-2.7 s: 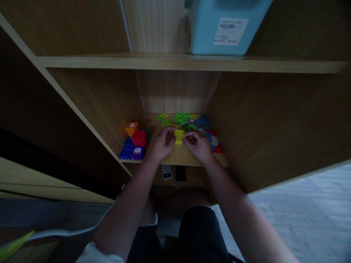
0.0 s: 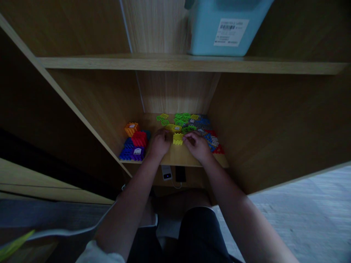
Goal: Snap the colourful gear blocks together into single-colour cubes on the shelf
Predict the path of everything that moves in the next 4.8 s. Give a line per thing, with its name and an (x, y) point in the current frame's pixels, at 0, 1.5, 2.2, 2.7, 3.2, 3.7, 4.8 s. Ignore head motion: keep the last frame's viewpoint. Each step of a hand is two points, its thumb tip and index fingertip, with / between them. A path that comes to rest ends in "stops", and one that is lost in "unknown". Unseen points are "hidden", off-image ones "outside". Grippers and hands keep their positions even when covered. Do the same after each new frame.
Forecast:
yellow gear tile: (171, 128) (180, 136) stops
left hand: (168, 135)/(171, 133) (179, 139)/(180, 135) (178, 138)/(179, 136) (179, 139)/(182, 138) (179, 138)/(179, 135) (178, 137)/(179, 136) (180, 140)/(182, 138)

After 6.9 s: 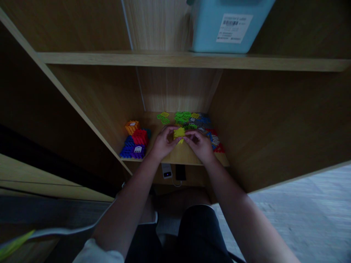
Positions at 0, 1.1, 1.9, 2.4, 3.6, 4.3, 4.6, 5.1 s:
left hand: (182, 138)/(178, 130) (171, 136)/(174, 130) (171, 137)/(175, 130) (169, 133)/(172, 130) (173, 130)/(177, 129) (166, 127)/(170, 122) (174, 131)/(176, 130) (171, 126)/(172, 128)
right hand: (184, 138)/(185, 135) (183, 138)/(183, 138) (182, 138)/(182, 138) (183, 137)/(184, 138) (190, 132)/(188, 136) stops

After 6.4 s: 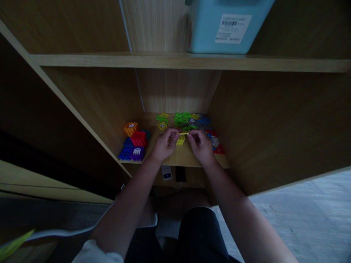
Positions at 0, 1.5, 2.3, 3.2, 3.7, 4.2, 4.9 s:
left hand: (178, 136)/(178, 134) (177, 136)/(182, 135) (171, 137)/(176, 129) (177, 142)/(178, 130) (170, 136)/(173, 129) (168, 136)/(170, 134) (173, 144)/(177, 134)
right hand: (189, 136)/(189, 135) (185, 139)/(184, 135) (183, 138)/(184, 136) (183, 140)/(183, 136) (189, 133)/(187, 134) (190, 136)/(188, 135) (186, 141)/(185, 134)

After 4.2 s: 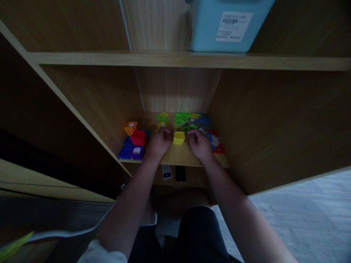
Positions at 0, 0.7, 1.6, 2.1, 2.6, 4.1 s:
left hand: (168, 135)/(170, 133) (173, 143)/(177, 133) (174, 143)/(177, 134) stops
right hand: (190, 135)/(188, 135) (186, 141)/(185, 133) (185, 141)/(184, 133) (186, 141)/(184, 133) (186, 141)/(184, 134) (183, 144)/(182, 132)

